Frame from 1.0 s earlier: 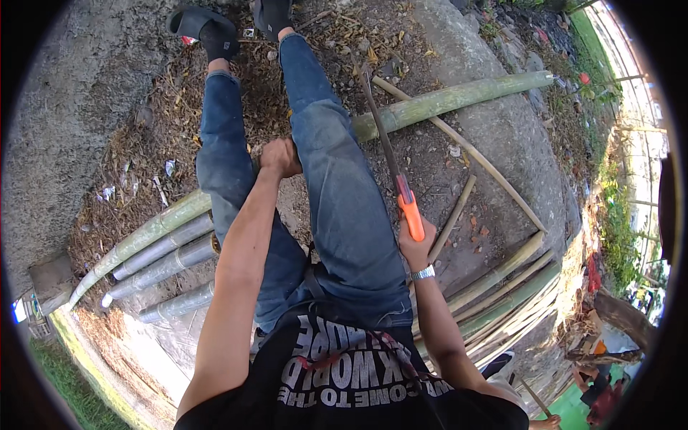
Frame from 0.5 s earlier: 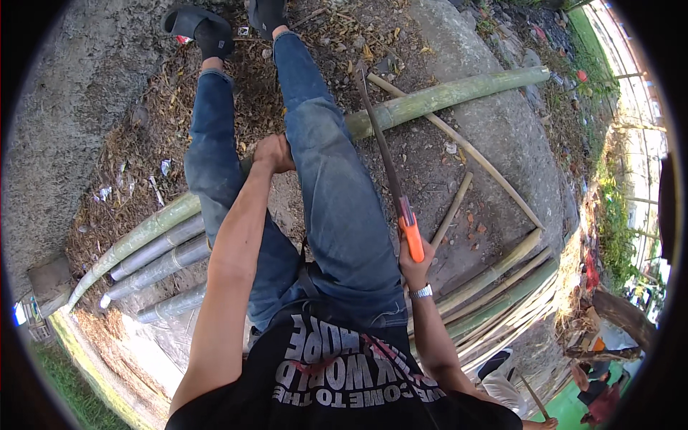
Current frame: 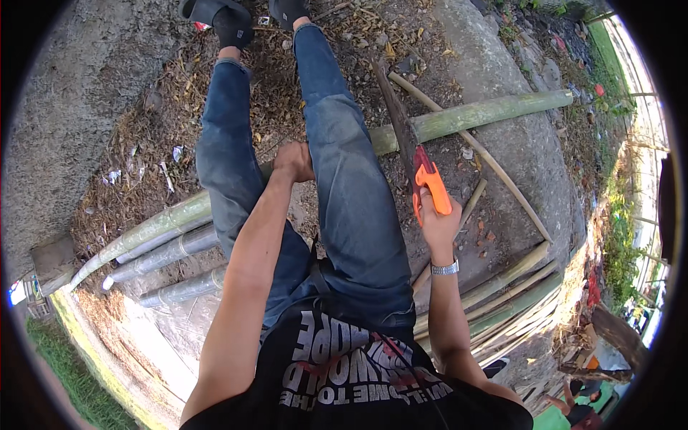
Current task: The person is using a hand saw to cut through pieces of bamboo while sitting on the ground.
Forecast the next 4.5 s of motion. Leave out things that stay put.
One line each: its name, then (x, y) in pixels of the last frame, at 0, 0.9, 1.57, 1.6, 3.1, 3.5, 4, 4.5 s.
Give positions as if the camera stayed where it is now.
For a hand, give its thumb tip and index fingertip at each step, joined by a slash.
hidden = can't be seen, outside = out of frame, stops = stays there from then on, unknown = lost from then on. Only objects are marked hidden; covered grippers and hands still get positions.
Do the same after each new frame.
hand saw with orange handle: (413, 150) (408, 139) (425, 220) (426, 220) (418, 212) (422, 199) (428, 153) (445, 163)
long green bamboo pole: (381, 140) (412, 130) (379, 138) (379, 139) (379, 137) (374, 141) (374, 138) (384, 147)
right hand: (423, 187)/(421, 188) (376, 172)/(380, 166) (433, 272)/(433, 269) (431, 272)/(432, 270) (419, 258)/(420, 258) (422, 249)/(423, 246) (398, 157)/(404, 159) (450, 221)/(452, 212)

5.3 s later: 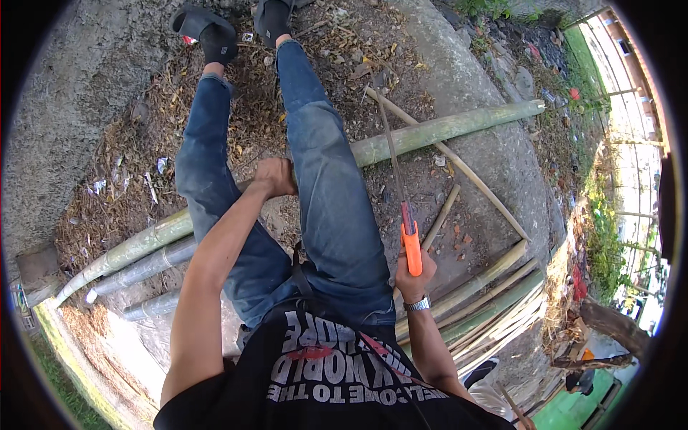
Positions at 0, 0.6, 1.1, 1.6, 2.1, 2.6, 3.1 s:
hand saw with orange handle: (401, 193) (383, 183) (439, 224) (415, 201) stops
long green bamboo pole: (364, 153) (364, 157) (360, 149) (357, 151) (346, 129) (348, 126) (365, 147)
left hand: (294, 185)/(285, 172) (306, 172)/(308, 166) (303, 167)/(299, 163) (297, 190)/(293, 175) (286, 168)/(275, 157) (292, 155)/(284, 150) (303, 182)/(294, 166)
right hand: (405, 251)/(407, 253) (404, 230)/(406, 232) (405, 265)/(418, 256) (330, 107)/(310, 110) (347, 139)/(343, 129) (370, 175)/(381, 166) (428, 128)/(452, 106)

